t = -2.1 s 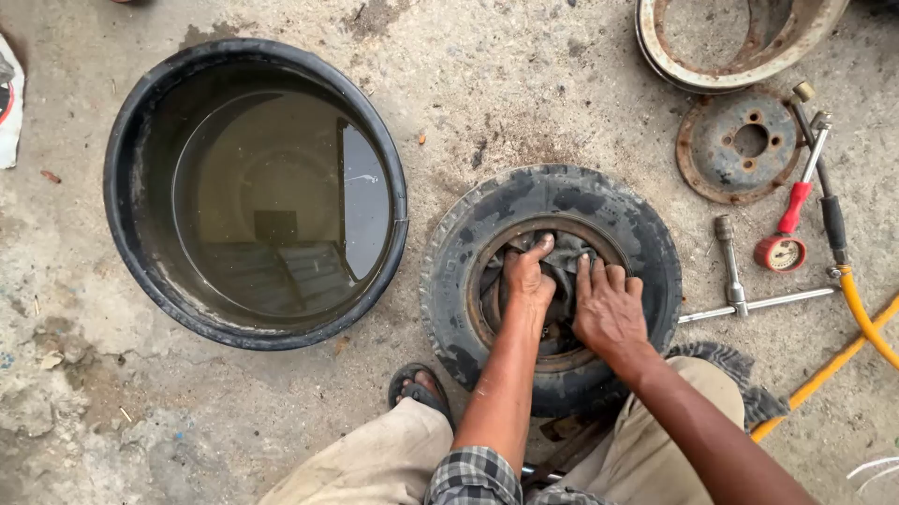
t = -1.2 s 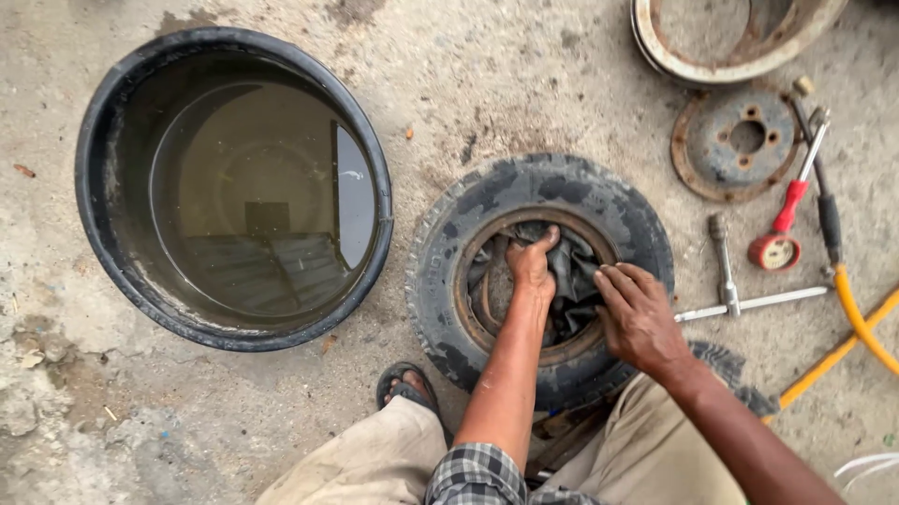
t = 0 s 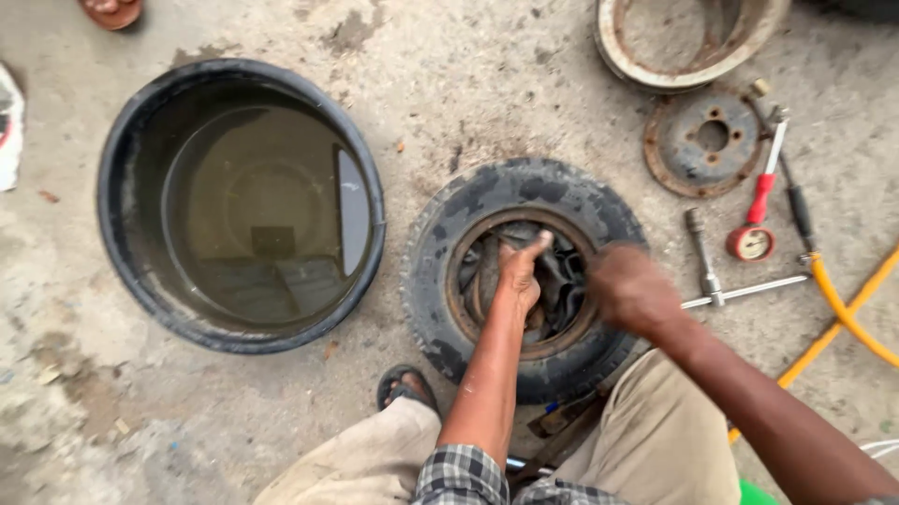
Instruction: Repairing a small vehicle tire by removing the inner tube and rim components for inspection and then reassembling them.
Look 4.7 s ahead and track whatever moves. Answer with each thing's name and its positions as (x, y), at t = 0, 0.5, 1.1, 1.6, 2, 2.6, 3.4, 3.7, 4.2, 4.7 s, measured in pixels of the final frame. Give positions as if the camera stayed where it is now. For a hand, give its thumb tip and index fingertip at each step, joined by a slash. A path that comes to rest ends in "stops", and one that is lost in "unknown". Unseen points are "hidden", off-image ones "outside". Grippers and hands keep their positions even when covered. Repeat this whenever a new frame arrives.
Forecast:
black rubber inner tube: (553, 283) (550, 287) (553, 282) (550, 280) (547, 278) (546, 275) (547, 287) (558, 249) (518, 255) (511, 265)
left hand: (538, 232)/(523, 219) (571, 256)/(517, 237) (569, 256)/(559, 244) (568, 254)/(560, 253) (543, 234)/(539, 228) (539, 252)/(548, 250) (537, 331)/(544, 307) (480, 229)/(473, 220) (481, 222)/(461, 171) (481, 222)/(460, 171)
right hand: (595, 303)/(592, 290) (584, 262)/(628, 202) (582, 259)/(626, 199) (578, 257)/(623, 200) (578, 261)/(622, 204) (577, 264)/(618, 208) (580, 263)/(620, 210) (521, 277)/(526, 256) (480, 252)/(488, 243) (485, 236)/(470, 242)

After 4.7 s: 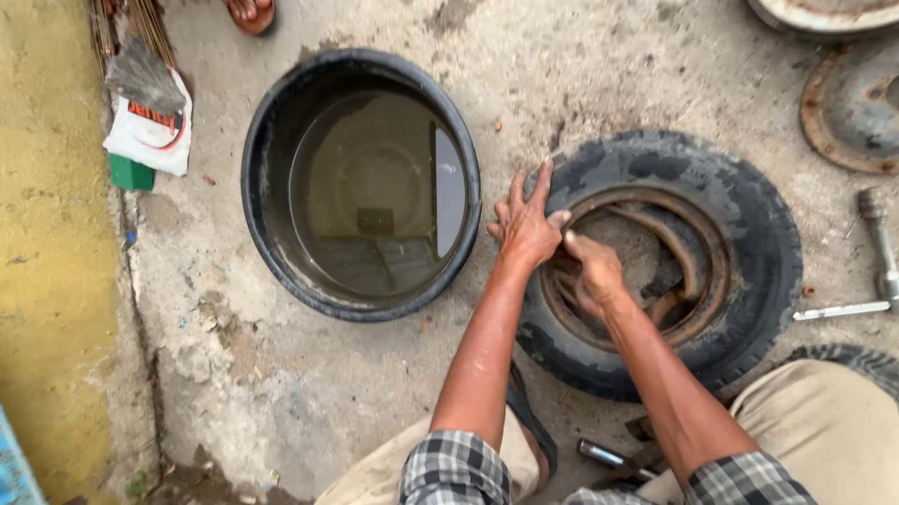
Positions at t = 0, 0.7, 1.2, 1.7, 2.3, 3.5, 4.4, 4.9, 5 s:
black rubber inner tube: (597, 267) (670, 243) (669, 249) (655, 242) (651, 260) (628, 310) (616, 270) stops
left hand: (566, 219)/(547, 163) (563, 213)/(546, 156) (562, 220)/(544, 163) (558, 224)/(540, 166) (548, 233)/(532, 175) (544, 235)/(527, 187) (617, 254)/(624, 238) (606, 247)/(617, 235) (617, 246)/(621, 231)
right hand: (570, 233)/(555, 237) (549, 272)/(562, 259) (636, 214)/(614, 209) (636, 208)/(617, 195) (608, 222)/(597, 206) (613, 272)/(619, 250) (638, 280)/(677, 214) (635, 284)/(678, 214) (630, 284)/(680, 217)

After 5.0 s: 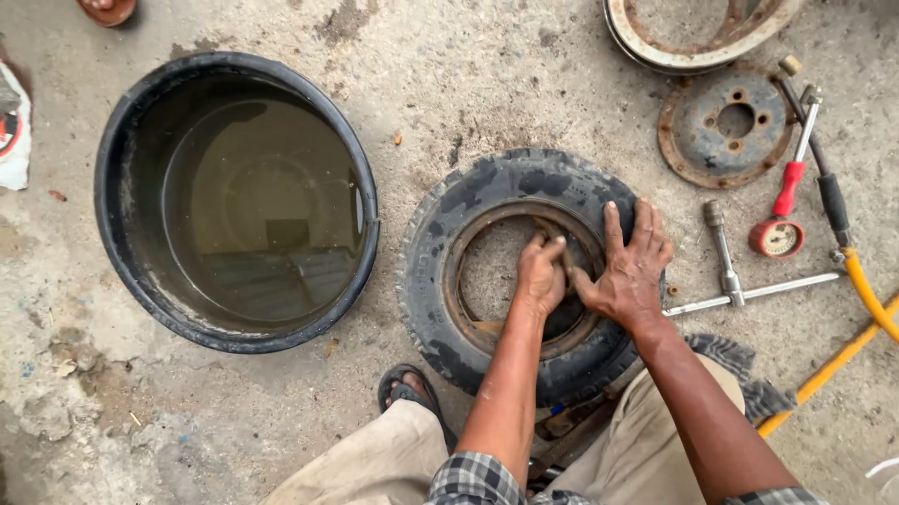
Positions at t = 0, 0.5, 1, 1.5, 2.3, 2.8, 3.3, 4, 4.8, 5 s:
black rubber inner tube: (565, 257) (567, 272) (560, 299) (558, 302) outside stops
checkered rag: (736, 365) (736, 365) (736, 365) (736, 365) (736, 365) (747, 345) (812, 390) stops
small yellow-handled valve tool: hidden hidden hidden hidden hidden (839, 460) (839, 468) (864, 405) (857, 431) (868, 431)
left hand: (560, 238)/(562, 224) (575, 242)/(578, 234) (562, 253)/(559, 243) (548, 309)/(545, 299) (571, 380)/(560, 345) unknown
right hand: (576, 271)/(611, 205) (583, 277)/(607, 205) (589, 271)/(619, 196) (614, 249)/(633, 190) (837, 498)/(855, 473) (769, 401)/(761, 381) (828, 477)/(838, 463) (847, 416)/(839, 399) (850, 445)/(858, 431) (852, 436)/(862, 431)

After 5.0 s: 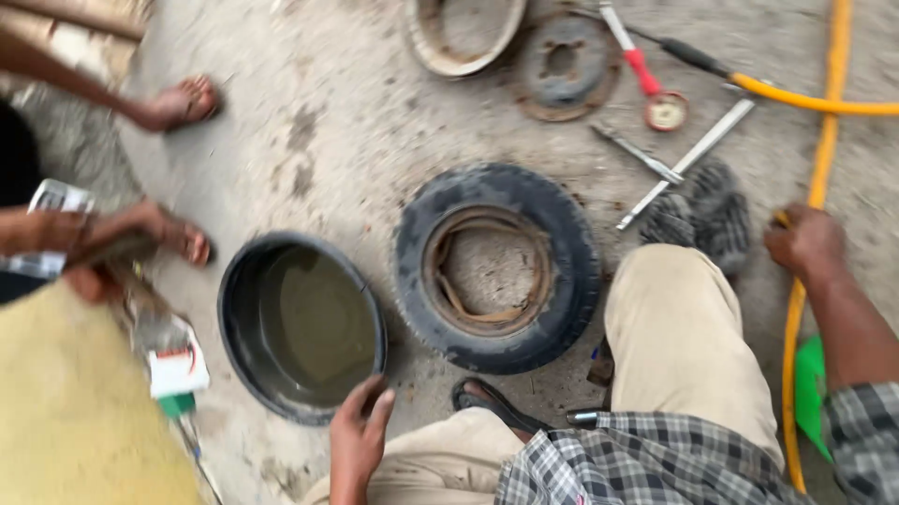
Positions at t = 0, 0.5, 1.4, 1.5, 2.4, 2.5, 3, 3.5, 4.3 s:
black rubber inner tube: (537, 260) (461, 281) (452, 270) (452, 269) (456, 268) (457, 268) (455, 266) (453, 265) (461, 264)
small yellow-handled valve tool: (781, 217) (646, 244) (466, 328) (466, 327) (479, 324) (481, 324) (470, 310) (467, 318) (466, 335)
left hand: (388, 395)/(378, 380) (481, 322)/(473, 302) (488, 330)/(484, 313) (488, 329)/(485, 313) (489, 329)/(488, 314) (491, 330)/(489, 312) (491, 331)/(490, 316) (491, 331)/(489, 317) (499, 331)/(497, 315)
right hand: (771, 231)/(781, 221) (630, 261)/(630, 250) (472, 327)/(468, 323) (473, 327)/(469, 323) (483, 327)/(478, 320) (484, 326)/(480, 318) (472, 316)/(466, 302) (471, 322)/(463, 311) (460, 337)/(476, 331)

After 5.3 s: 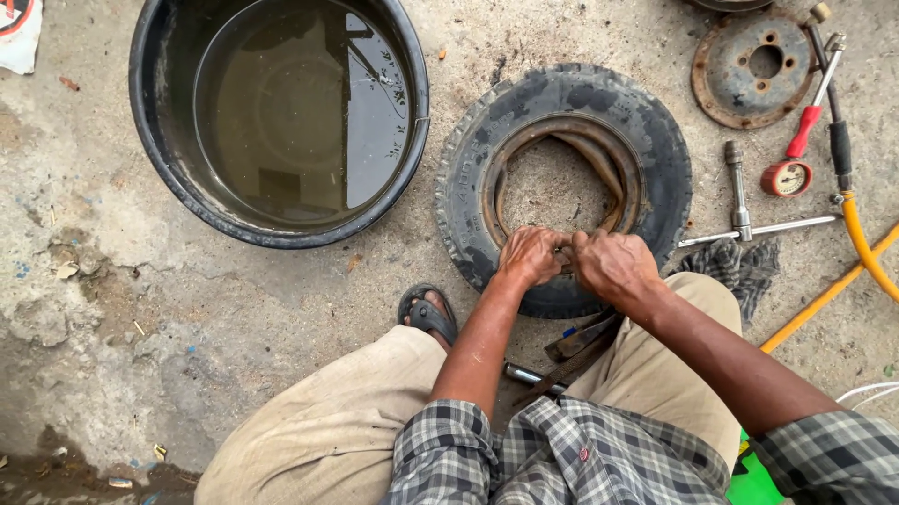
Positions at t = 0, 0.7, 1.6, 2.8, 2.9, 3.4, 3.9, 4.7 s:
black rubber inner tube: (611, 187) (616, 189) (614, 193) (614, 196) (615, 197) (620, 198) (629, 208) (631, 218)
small yellow-handled valve tool: (572, 248) (571, 245) (569, 249) (572, 248) (572, 247) (602, 240) (789, 280) (789, 280)
red-handled pressure gauge: (804, 130) (804, 130) (804, 130) (804, 130) (804, 130) (804, 130) (804, 130) (851, 124)
left hand: (565, 257)/(570, 253) (564, 258)/(571, 255) (553, 260)/(572, 248) (558, 257)/(570, 245) (548, 254)/(569, 245) (571, 255)/(572, 244) (596, 253)/(589, 240) (607, 258)/(588, 247)
right hand: (579, 249)/(591, 249) (581, 250)/(587, 247) (580, 250)/(588, 249) (580, 246)/(590, 254) (581, 246)/(593, 252) (641, 237)/(638, 239) (832, 191)/(865, 192) (827, 140)/(829, 131)

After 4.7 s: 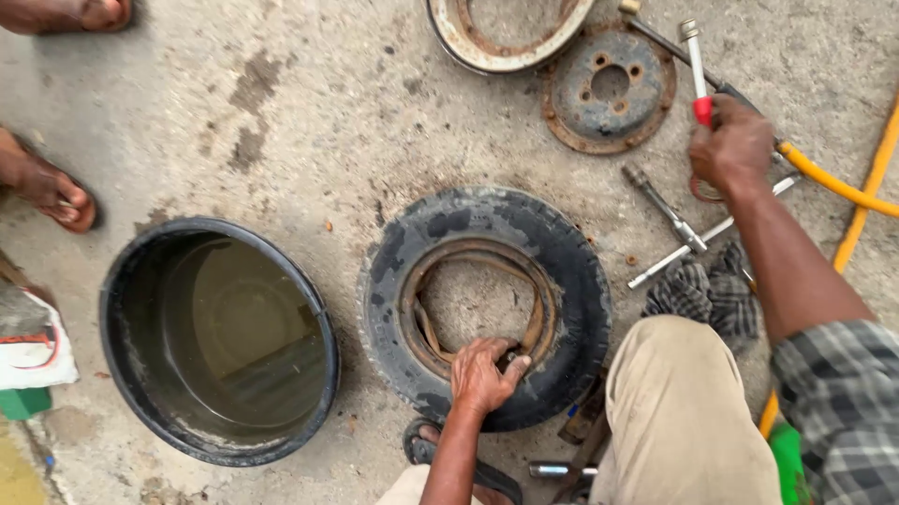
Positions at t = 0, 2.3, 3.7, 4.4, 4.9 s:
black rubber inner tube: (538, 302) (515, 259) (518, 249) (522, 246) (525, 244)
red-handled pressure gauge: (704, 115) (557, 395) stops
yellow air hose with inflator nozzle: (744, 109) hidden outside outside outside

